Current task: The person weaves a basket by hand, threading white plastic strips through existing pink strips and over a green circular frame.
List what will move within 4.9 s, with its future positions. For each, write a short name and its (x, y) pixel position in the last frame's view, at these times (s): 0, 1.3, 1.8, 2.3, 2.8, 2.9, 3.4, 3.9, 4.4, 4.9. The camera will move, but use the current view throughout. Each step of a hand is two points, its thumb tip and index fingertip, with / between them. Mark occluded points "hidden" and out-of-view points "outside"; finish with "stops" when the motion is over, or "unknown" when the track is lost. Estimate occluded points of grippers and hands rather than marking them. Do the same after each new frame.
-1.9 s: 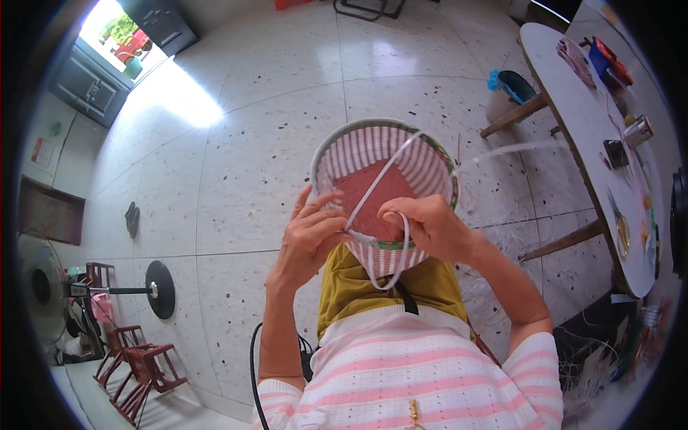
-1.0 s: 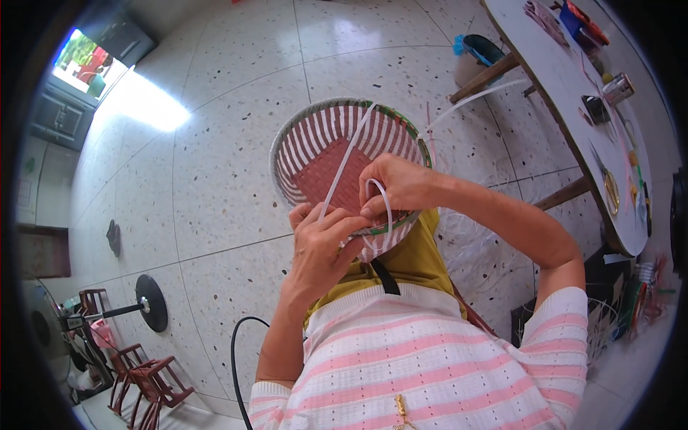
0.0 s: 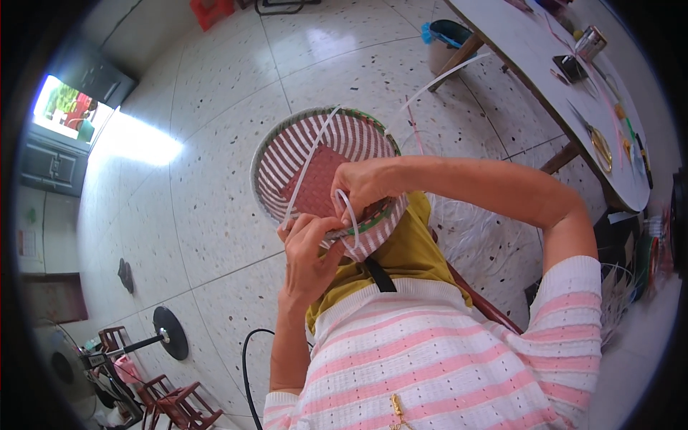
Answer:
white plastic weaving strip: (351, 212) (369, 269) (344, 195) (338, 232) (357, 235) (357, 237) (359, 243) (355, 235) (353, 224) (328, 186)
left hand: (341, 244)/(340, 226) (345, 233)/(341, 228) (360, 244)/(350, 233) (357, 248)/(345, 237) (359, 268)/(336, 256) (360, 269)/(336, 259) (360, 271)/(336, 261) (361, 264)/(332, 254) (359, 258)/(331, 248) (349, 236)/(325, 225)
right hand: (346, 228)/(345, 222) (405, 320)/(407, 310) (300, 96)/(305, 94) (343, 193)/(336, 193) (343, 250)/(345, 244) (343, 255)/(344, 249) (345, 267)/(350, 260) (342, 256)/(349, 251) (337, 246)/(346, 244) (357, 222)/(351, 209)

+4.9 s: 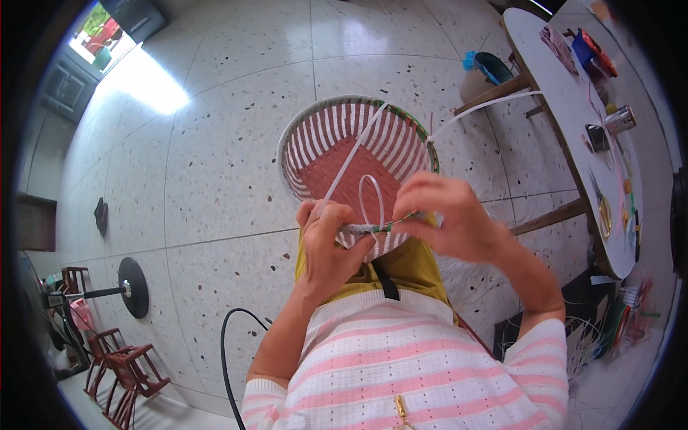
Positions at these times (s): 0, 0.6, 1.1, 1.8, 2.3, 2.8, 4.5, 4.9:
white plastic weaving strip: (374, 183) (389, 241) (428, 213) (429, 180) (395, 199) (384, 200) (357, 148) (355, 149)
left hand: (369, 237)/(353, 220) (375, 224)/(356, 210) (374, 233)/(372, 220) (379, 231)/(372, 224) (372, 236)/(382, 220) (377, 228)/(375, 218) (355, 186)/(350, 171) (356, 189)/(348, 173)
right hand: (393, 227)/(392, 213) (446, 276)/(436, 284) (496, 152)/(478, 158) (422, 152)/(406, 148) (388, 206)/(382, 202) (377, 216)/(374, 206) (362, 173)/(348, 166) (360, 173)/(348, 167)

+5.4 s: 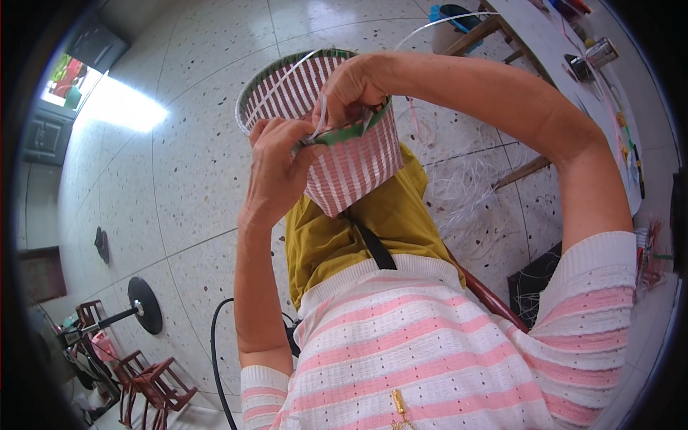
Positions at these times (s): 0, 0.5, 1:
white plastic weaving strip: (323, 115) (329, 122) (335, 141)
left hand: (325, 149)/(314, 136) (319, 156)/(313, 138) (338, 170)/(321, 147)
right hand: (324, 137)/(318, 138) (333, 143)/(325, 143) (334, 158)/(338, 162)

